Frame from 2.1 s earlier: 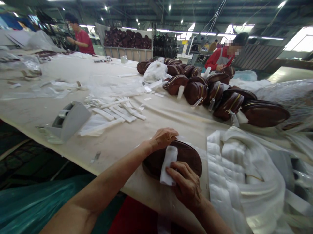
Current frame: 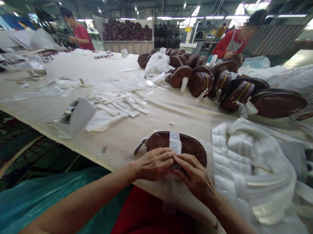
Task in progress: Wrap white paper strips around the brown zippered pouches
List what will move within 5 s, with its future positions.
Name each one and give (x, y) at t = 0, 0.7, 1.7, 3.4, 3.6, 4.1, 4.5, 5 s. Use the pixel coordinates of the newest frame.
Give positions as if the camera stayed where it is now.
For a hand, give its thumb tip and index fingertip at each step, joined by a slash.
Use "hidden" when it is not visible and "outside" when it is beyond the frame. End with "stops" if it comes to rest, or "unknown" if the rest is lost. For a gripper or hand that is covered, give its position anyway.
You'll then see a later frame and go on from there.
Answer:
brown zippered pouch: (176, 151) (176, 148) (177, 145) hidden hidden hidden hidden (176, 143)
wide white paper strip: hidden hidden hidden hidden hidden hidden (202, 196) (171, 165)
left hand: (172, 167)/(176, 163) (169, 169)/(171, 165) (171, 158)/(176, 155) unknown
right hand: (176, 170)/(172, 158) (182, 170)/(171, 161) (181, 164)/(175, 153) unknown

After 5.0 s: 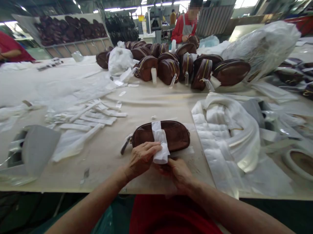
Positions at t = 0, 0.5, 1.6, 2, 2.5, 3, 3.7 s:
long white paper strip: (158, 133) (157, 135) (157, 134) (158, 134) (159, 138) (158, 143) (156, 140)
wide white paper strip: (164, 159) hidden (133, 160) stops
left hand: (154, 153)/(161, 149) (155, 159)/(161, 152) (159, 161)/(161, 155) (159, 157)/(162, 155) (159, 159)/(163, 156) (160, 160)/(163, 156) (159, 164)/(163, 156)

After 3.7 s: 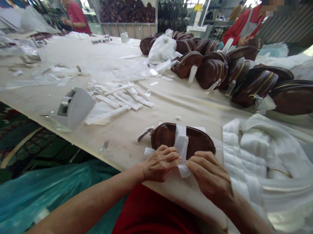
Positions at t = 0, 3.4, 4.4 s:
left hand: (173, 167)/(180, 162) (188, 161)/(195, 155) (179, 163)/(185, 155)
right hand: (193, 166)/(183, 168) (284, 202)/(287, 212) (180, 136)/(180, 129)

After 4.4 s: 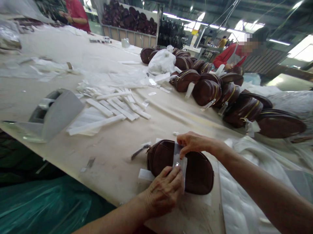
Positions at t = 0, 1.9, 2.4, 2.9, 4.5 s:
brown zippered pouch: (180, 168) outside hidden hidden hidden
brown zippered pouch: (242, 112) (242, 112) (244, 111) (244, 114) (190, 166)
left hand: (178, 191)/(184, 181) (203, 164)/(206, 162) (204, 155)/(201, 154) unknown
right hand: (180, 157)/(179, 149) outside (255, 106)/(263, 107) (257, 110)/(263, 102) (210, 175)/(210, 164)

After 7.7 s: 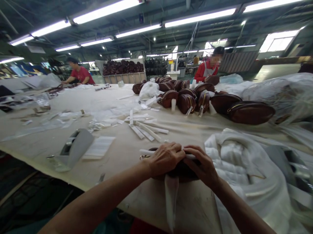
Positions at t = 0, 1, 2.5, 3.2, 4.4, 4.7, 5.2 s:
brown zippered pouch: (177, 166) (172, 165) (172, 158) (172, 161) (175, 162) (175, 161) (173, 161)
long white paper strip: hidden hidden (224, 198) (226, 202) (228, 203) (228, 203) (223, 191)
left hand: (182, 156)/(180, 157) (170, 161)/(170, 157) (171, 158)/(173, 150) stops
right hand: (186, 159)/(183, 151) (178, 162)/(175, 150) (211, 159)/(214, 165) (211, 161)/(214, 161) outside (230, 160)/(238, 171) (205, 149)/(209, 150)

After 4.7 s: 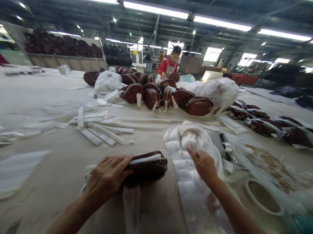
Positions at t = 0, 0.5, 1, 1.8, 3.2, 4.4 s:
brown zippered pouch: (134, 170) (131, 172) (131, 174) (129, 181) (125, 177) (134, 179)
narrow folded white strip: (131, 161) (130, 162) (129, 163) (129, 170) hidden hidden
long white paper strip: (188, 192) (185, 179) (183, 175) (160, 138) (126, 134) (131, 148)
left hand: (131, 167)/(133, 156) (130, 168)/(132, 156) (130, 170)/(132, 158) (130, 179)/(130, 164) (105, 154)/(112, 148) (135, 156)/(133, 160)
right hand: (189, 151)/(194, 159) (170, 143)/(173, 143) (169, 141)/(172, 141) (148, 142)/(148, 139) unknown

